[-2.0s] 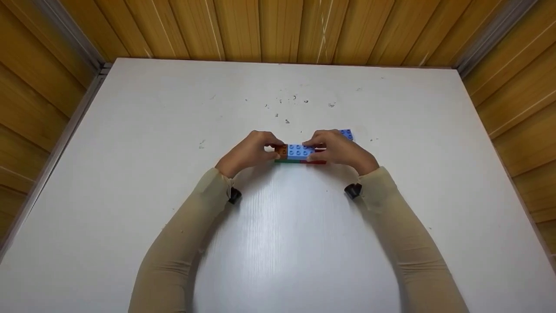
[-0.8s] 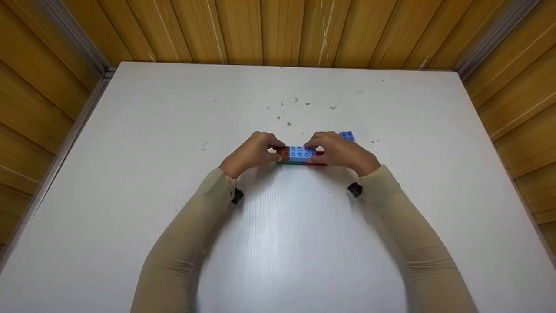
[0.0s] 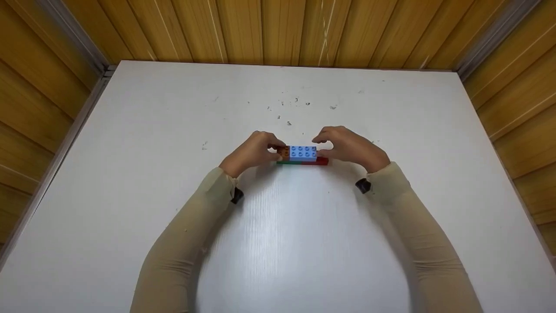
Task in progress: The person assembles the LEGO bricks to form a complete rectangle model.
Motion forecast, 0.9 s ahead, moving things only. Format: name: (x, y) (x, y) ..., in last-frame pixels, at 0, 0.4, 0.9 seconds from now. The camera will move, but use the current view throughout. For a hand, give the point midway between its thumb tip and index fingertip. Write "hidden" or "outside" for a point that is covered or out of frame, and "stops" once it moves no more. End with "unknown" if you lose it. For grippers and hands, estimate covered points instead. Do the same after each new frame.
right hand: (320, 154) (327, 150) (339, 145)

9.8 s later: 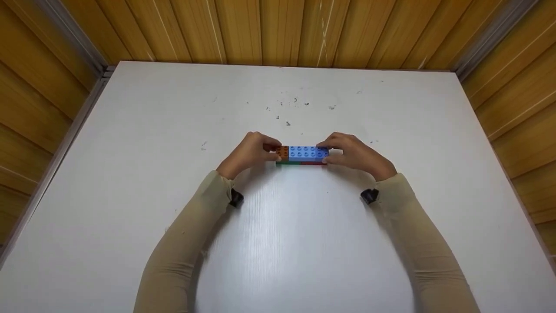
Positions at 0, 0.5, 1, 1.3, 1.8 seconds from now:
small blue square brick: (322, 153) (322, 150) (321, 142) (321, 136) (321, 133)
multicolored LEGO brick assembly: (301, 156) (302, 153) (301, 146) (302, 142) (302, 137)
left hand: (286, 156) (285, 151) (284, 141) (284, 137) (285, 133)
right hand: (325, 158) (326, 152) (328, 144) (328, 138) (328, 134)

